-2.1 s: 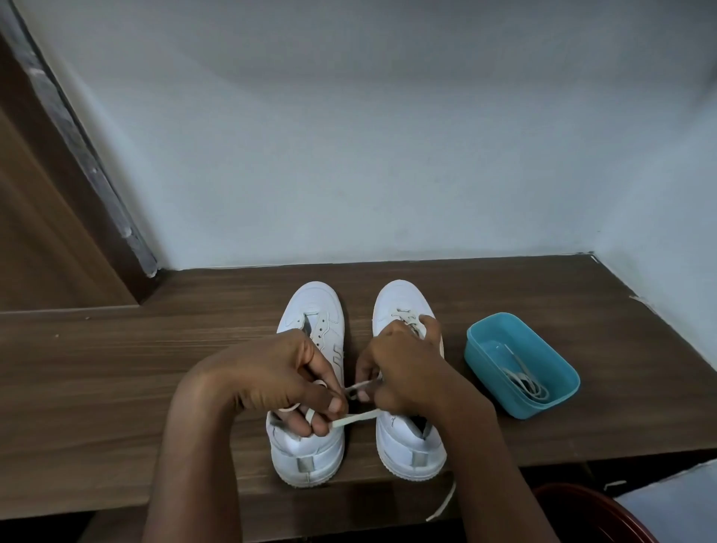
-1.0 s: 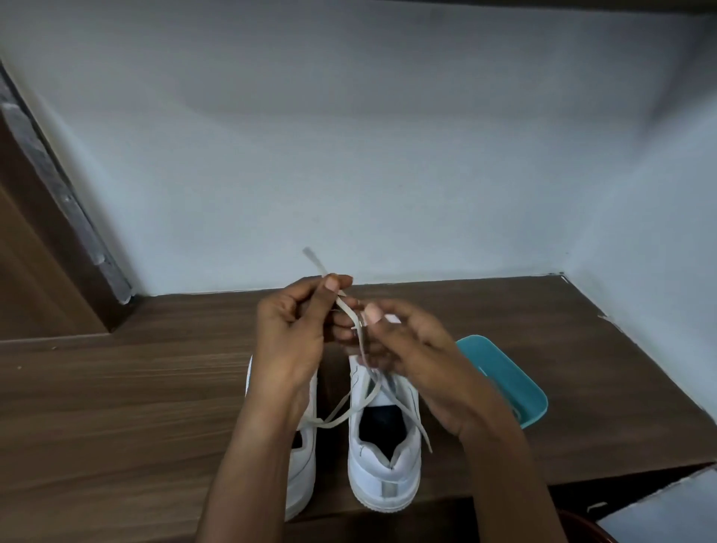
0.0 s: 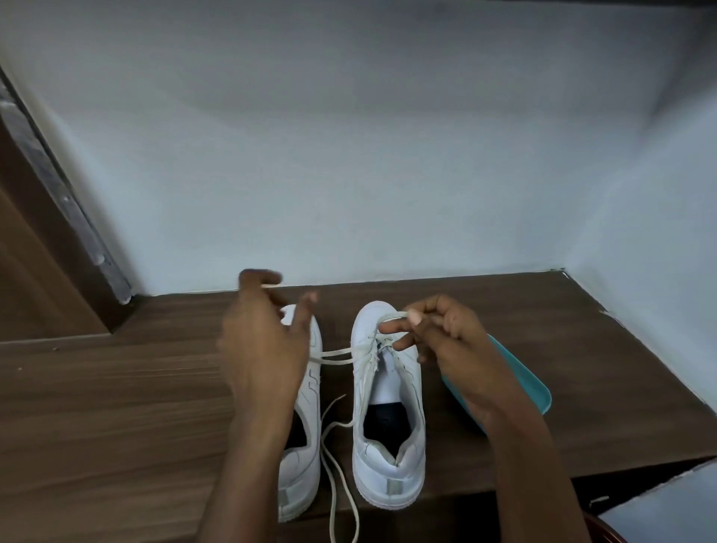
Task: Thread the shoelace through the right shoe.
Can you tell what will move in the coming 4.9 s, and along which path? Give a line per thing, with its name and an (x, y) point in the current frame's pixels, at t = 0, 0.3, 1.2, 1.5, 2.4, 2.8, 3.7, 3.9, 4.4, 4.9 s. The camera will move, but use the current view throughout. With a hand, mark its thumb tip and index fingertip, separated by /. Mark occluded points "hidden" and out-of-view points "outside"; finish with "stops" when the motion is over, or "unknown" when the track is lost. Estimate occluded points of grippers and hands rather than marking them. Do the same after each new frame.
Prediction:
white shoelace: (354, 352) (377, 347) (376, 349) (376, 349) (384, 342) (395, 348) (396, 348) (396, 346) (387, 344) (424, 313)
left hand: (312, 289)/(281, 281) (379, 312)/(374, 353) (367, 359)/(369, 368) (362, 352)/(355, 362) (380, 337)/(385, 330) (387, 341)/(392, 343) (385, 343)/(382, 348) (389, 342)/(385, 345) (359, 315)/(370, 316) (412, 327)/(414, 331)
right hand: (411, 314)/(406, 319) (375, 334)/(374, 330) (391, 351)/(398, 346) (394, 351)/(398, 351) (402, 356)/(400, 354) (410, 355)/(403, 358) (409, 352)/(400, 360) (414, 339)/(402, 348) (425, 328)/(415, 332) (482, 275)/(471, 270)

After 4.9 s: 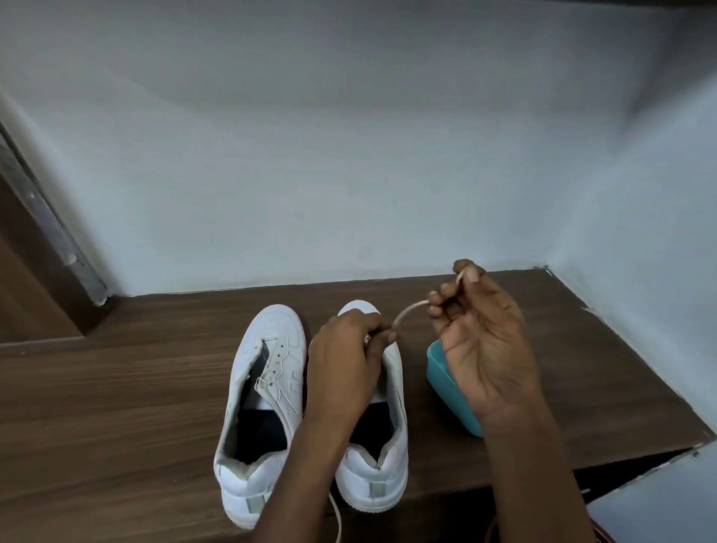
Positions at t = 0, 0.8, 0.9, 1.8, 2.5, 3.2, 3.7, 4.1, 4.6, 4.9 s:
white shoelace: (406, 312) (402, 331) (407, 339) (382, 348) (398, 352) (369, 343) (368, 345) (384, 352) (350, 355) (346, 364)
left hand: (395, 327)/(397, 331) (363, 344)/(377, 336) (362, 344)/(372, 334) (380, 364)/(349, 336) (374, 357)/(362, 339) (353, 356)/(351, 324) (370, 366)/(345, 350) (357, 362)/(354, 365) (335, 367)/(341, 366) (335, 368)/(338, 370)
right hand: (464, 274)/(452, 268) (464, 272)/(455, 303) (489, 267)/(477, 300) (396, 333)/(393, 345) (412, 326)/(421, 332) (393, 337)/(393, 351) (381, 335)/(407, 329) (420, 329)/(417, 290) (354, 356)/(358, 356) (358, 359)/(353, 361)

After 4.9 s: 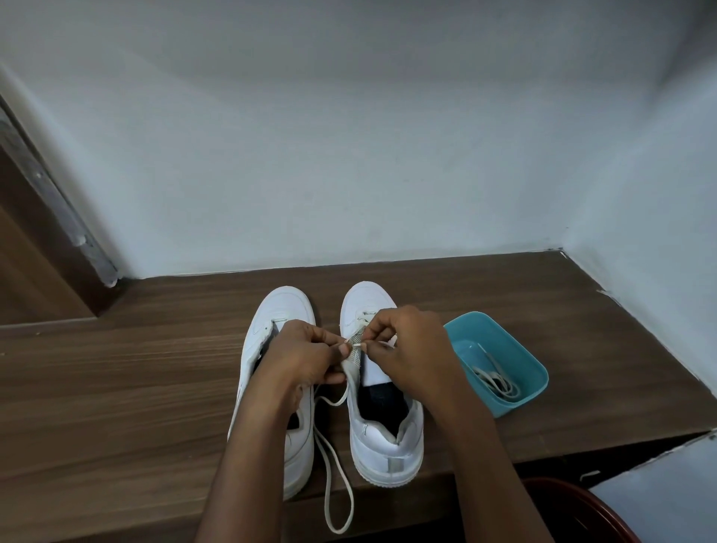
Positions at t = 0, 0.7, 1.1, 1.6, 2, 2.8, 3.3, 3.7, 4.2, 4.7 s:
white shoelace: (357, 345) (356, 341) (347, 337) (324, 312) (327, 331) (332, 336) (341, 345) (353, 326) (351, 329) (347, 330)
left hand: (346, 349)/(349, 351) (342, 341)/(348, 351) (299, 307)/(312, 317) (270, 244)/(272, 246) (319, 333)/(344, 325) (254, 247)/(272, 258) (337, 334)/(351, 338) (336, 296)/(346, 308) (334, 291)/(350, 304) (335, 284)/(347, 290)
right hand: (369, 340)/(364, 342) (360, 342)/(355, 336) (376, 333)/(367, 314) (332, 340)/(327, 329) (341, 307)/(324, 299) (398, 332)/(392, 335) (397, 323)/(391, 337) (383, 328)/(376, 311) (374, 354)/(382, 331) (364, 353)/(354, 334)

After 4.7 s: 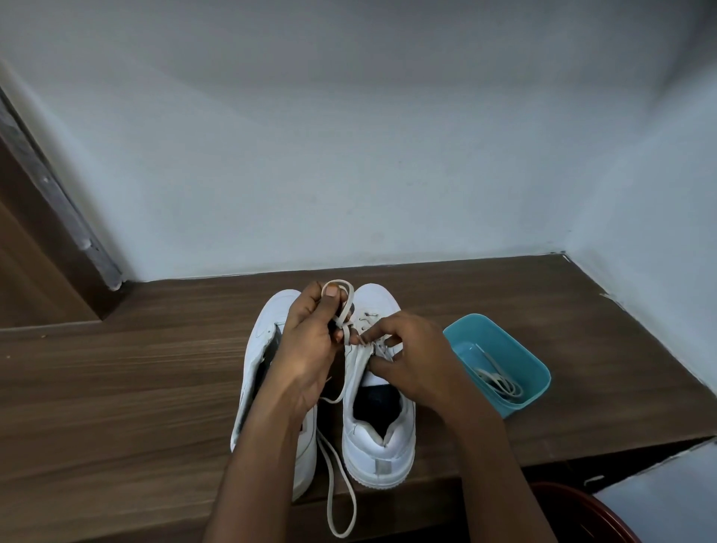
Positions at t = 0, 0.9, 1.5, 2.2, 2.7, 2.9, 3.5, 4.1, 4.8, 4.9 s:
white shoelace: (350, 334) (356, 360) (349, 339) (338, 317) (354, 321) (360, 330) (376, 325) (368, 337) (374, 336) (374, 337)
left hand: (338, 288)/(350, 294) (352, 347)/(351, 355) (331, 314)/(336, 322) (305, 288)/(307, 257) (261, 327)/(285, 293) (297, 306)/(286, 287) (378, 317)/(391, 321) (374, 322)/(375, 322) (379, 338)/(376, 341) (377, 336)/(378, 339)
right hand: (367, 356)/(357, 338) (380, 352)/(373, 335) (380, 348)/(374, 334) (352, 307)/(340, 336) (469, 271)/(453, 292) (441, 278)/(426, 306) (388, 300)/(386, 330) (389, 346)/(393, 350) (398, 355)/(399, 351) (396, 355)/(399, 351)

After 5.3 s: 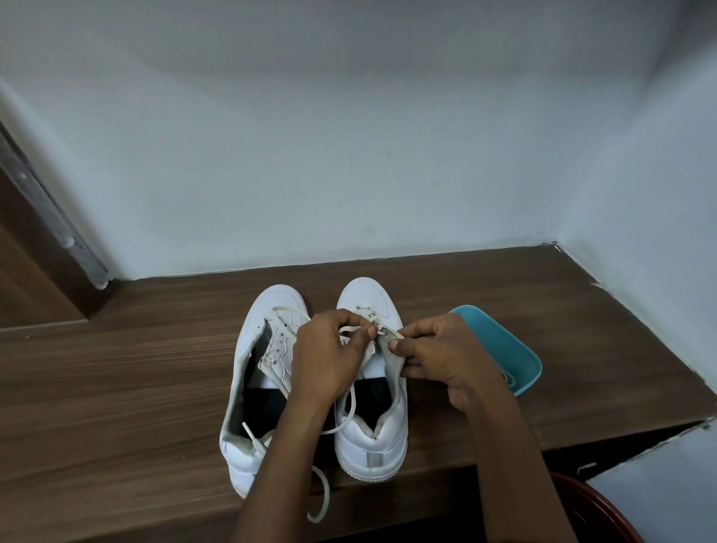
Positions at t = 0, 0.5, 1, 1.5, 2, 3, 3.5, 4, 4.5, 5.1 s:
white shoelace: (363, 329) (365, 330) (370, 329) (409, 320) (369, 332) (400, 330) (390, 322) (386, 326) (387, 331) (406, 332)
left hand: (372, 323)/(371, 327) (375, 325)/(376, 328) (385, 332)/(375, 318) (411, 329)/(404, 303) (474, 333)/(484, 329) (398, 299)/(407, 297) (403, 359)/(383, 318) (360, 347)/(380, 306) (364, 342)/(381, 329) (368, 359)/(348, 341)
right hand: (389, 346)/(390, 343) (386, 336)/(387, 340) (398, 325)/(392, 327) (515, 259)/(511, 261) (455, 334)/(452, 321) (394, 323)/(389, 321) (399, 309)/(390, 313) (402, 317)/(394, 325) (403, 322)/(394, 328) (496, 307)/(492, 250)

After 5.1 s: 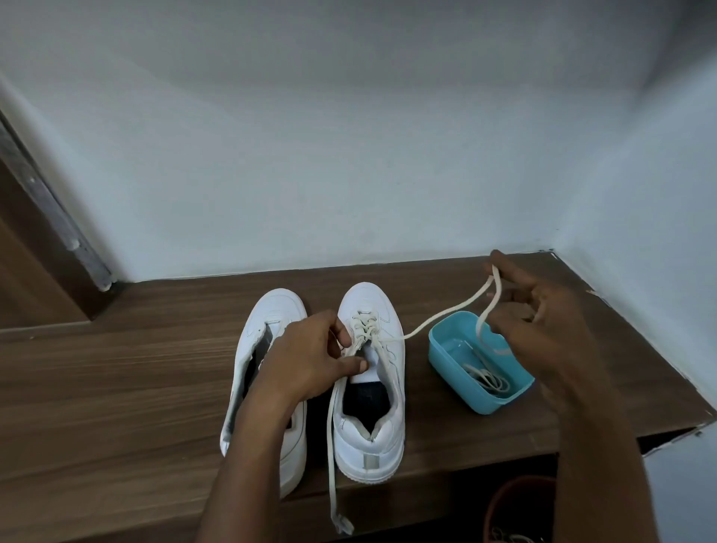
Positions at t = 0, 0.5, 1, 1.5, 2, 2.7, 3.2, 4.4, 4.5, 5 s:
white shoelace: (403, 337) (374, 336) (356, 341) (363, 331) (370, 316) (384, 309) (418, 318) (360, 334) (358, 334) (347, 344)
left hand: (366, 363)/(347, 345) (367, 374)/(347, 356) (347, 359)/(344, 359) (356, 348)/(352, 329) (357, 312)/(359, 315) (320, 313)/(321, 323) (425, 327)/(422, 342) (371, 350)/(351, 357) (360, 343)/(350, 355) (334, 349)/(338, 354)
right hand: (491, 314)/(487, 258) (410, 313)/(414, 289) (371, 338)/(364, 328) (388, 314)/(396, 316) (421, 315)/(416, 318) (536, 276)/(531, 252) (429, 279)/(423, 253) (375, 331)/(377, 329) (372, 334)/(376, 334) (359, 340)/(358, 338)

